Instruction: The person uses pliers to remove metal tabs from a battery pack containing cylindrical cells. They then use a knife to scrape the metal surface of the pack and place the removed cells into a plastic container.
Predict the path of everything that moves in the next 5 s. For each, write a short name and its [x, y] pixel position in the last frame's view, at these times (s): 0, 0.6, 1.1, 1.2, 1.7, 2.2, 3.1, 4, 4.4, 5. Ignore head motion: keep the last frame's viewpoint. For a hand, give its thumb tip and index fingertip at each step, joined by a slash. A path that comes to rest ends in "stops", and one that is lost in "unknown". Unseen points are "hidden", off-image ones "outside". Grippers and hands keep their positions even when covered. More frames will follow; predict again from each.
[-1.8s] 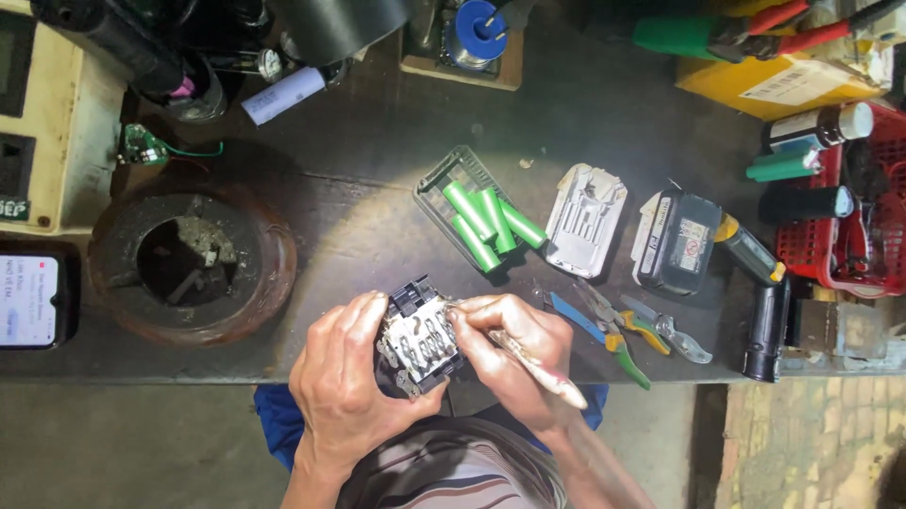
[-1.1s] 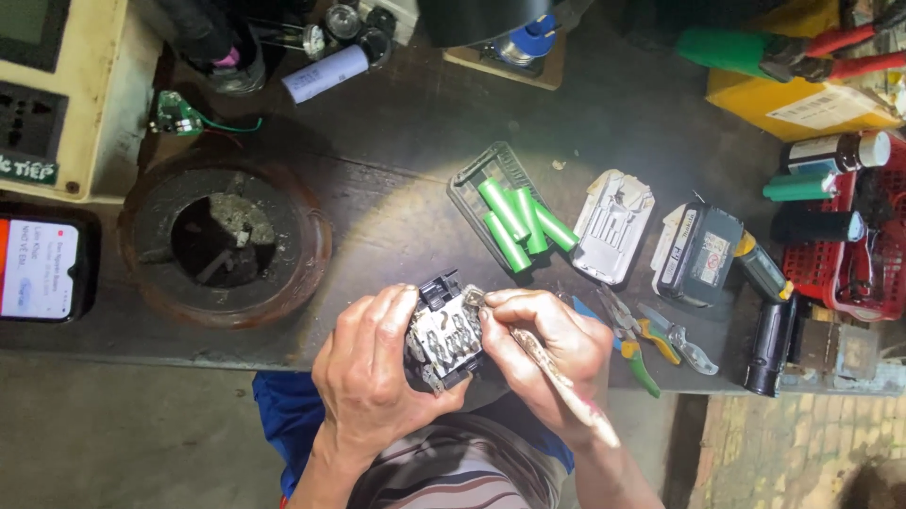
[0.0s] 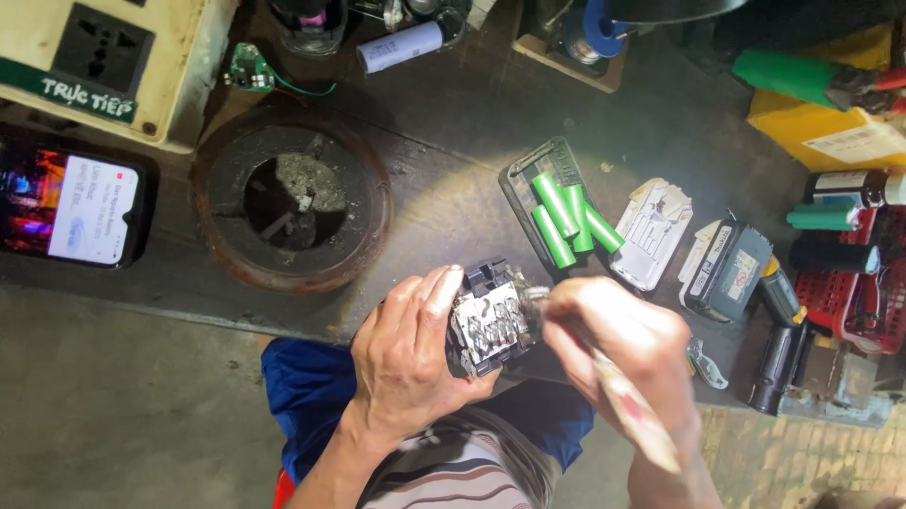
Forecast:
battery pack cell holder with metal tabs: [491, 320] [472, 319] [477, 317] [467, 315] [468, 316] [470, 321] [498, 307] [497, 323] [495, 332] [484, 336]
worn toothbrush: [620, 389] [570, 347] [572, 349] [568, 359] [579, 357] [533, 371] [565, 307] [558, 305] [552, 298] [544, 298]
left hand: [495, 344]/[454, 270] [482, 353]/[444, 268] [490, 349]/[443, 266] [497, 346]/[443, 267] [507, 351]/[443, 266] [500, 352]/[446, 268] [473, 319]/[460, 360] [454, 330]/[466, 332] [464, 353]/[481, 340] [478, 288]/[472, 292]
right hand: [544, 313]/[548, 323] [472, 304]/[505, 310] [487, 278]/[512, 294] [467, 304]/[499, 314] [461, 311]/[482, 317] [512, 317]/[507, 326] [518, 335]/[532, 317] [524, 333]/[535, 315] [521, 331]/[530, 315] [520, 329]/[524, 326]

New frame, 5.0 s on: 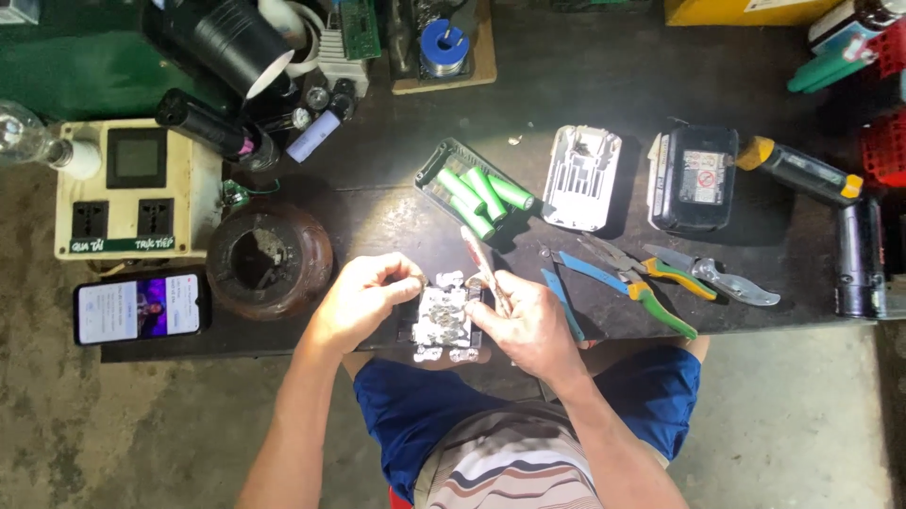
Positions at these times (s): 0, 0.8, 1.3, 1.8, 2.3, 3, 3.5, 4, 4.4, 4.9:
worn toothbrush: [487, 273] [473, 269] [531, 289] [762, 225] [742, 222] [745, 222] [776, 235] [768, 238] stops
bunch of green cylindrical cells: [480, 195] [480, 195] [480, 195] [480, 195] [487, 209] [476, 172] [386, 184] [398, 172] [396, 182] [393, 196]
single green cylindrical cell: hidden hidden hidden hidden hidden hidden [502, 195] [469, 180] [463, 199] [454, 226]
left hand: [418, 282]/[420, 287] [443, 280]/[444, 283] [461, 273]/[456, 265] [477, 243]/[512, 177] [512, 253]/[509, 192] [491, 164]/[477, 164] [400, 148]/[397, 162] [419, 160]/[381, 175] [404, 158]/[372, 155] [404, 206]/[405, 189]
right hand: [471, 305]/[480, 302] [464, 311]/[476, 285] [547, 326]/[544, 316] [772, 242]/[790, 239] [762, 232]/[775, 219] [762, 234]/[774, 221] [813, 241]/[806, 241] [474, 196]/[482, 190] [472, 180]/[473, 175] [460, 238]/[467, 234]

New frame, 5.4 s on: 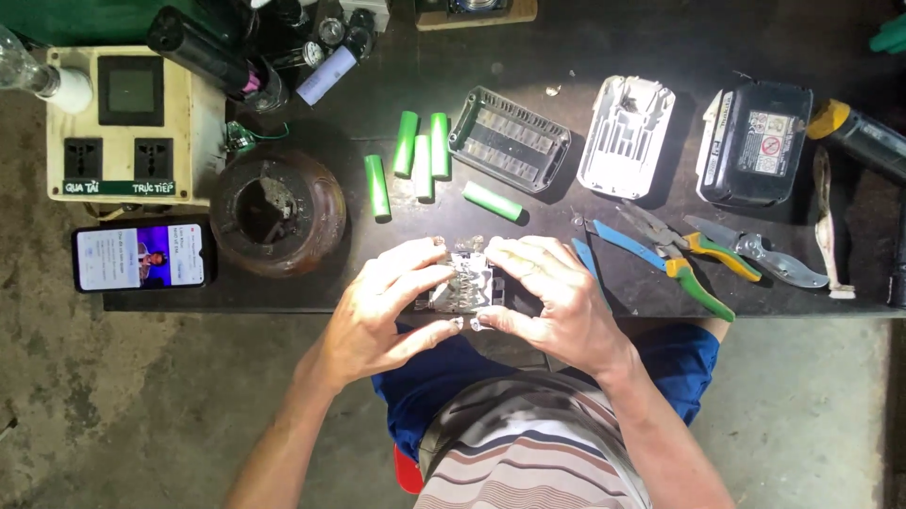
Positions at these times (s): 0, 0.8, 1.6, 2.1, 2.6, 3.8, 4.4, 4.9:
left hand: [455, 326]/[452, 269] [453, 312]/[451, 250] [452, 311]/[454, 239] [457, 319]/[451, 248] [451, 321]/[443, 246] [450, 314]/[434, 250] [465, 314]/[458, 255] [453, 313]/[435, 256]
right hand: [480, 314]/[487, 255] [475, 313]/[485, 248] [464, 318]/[477, 253] [486, 315]/[476, 258] [483, 312]/[479, 247] [476, 309]/[481, 248] [478, 314]/[484, 255] [525, 252]/[541, 214]

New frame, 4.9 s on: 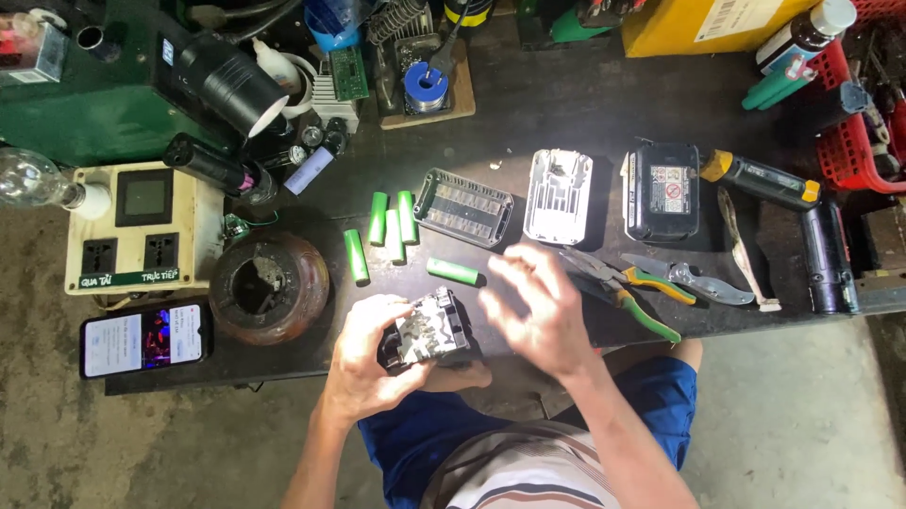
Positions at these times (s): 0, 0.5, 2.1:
battery pack cell holder with metal tabs: [428, 331] [408, 305] [396, 313]
black plastic battery casing tray: [463, 209] [473, 237] [468, 394]
left hand: [428, 361]/[406, 309] [421, 329]/[389, 286] [448, 364]/[490, 366]
right hand: [483, 297]/[491, 264] [507, 280]/[508, 269] [663, 180]/[658, 202]

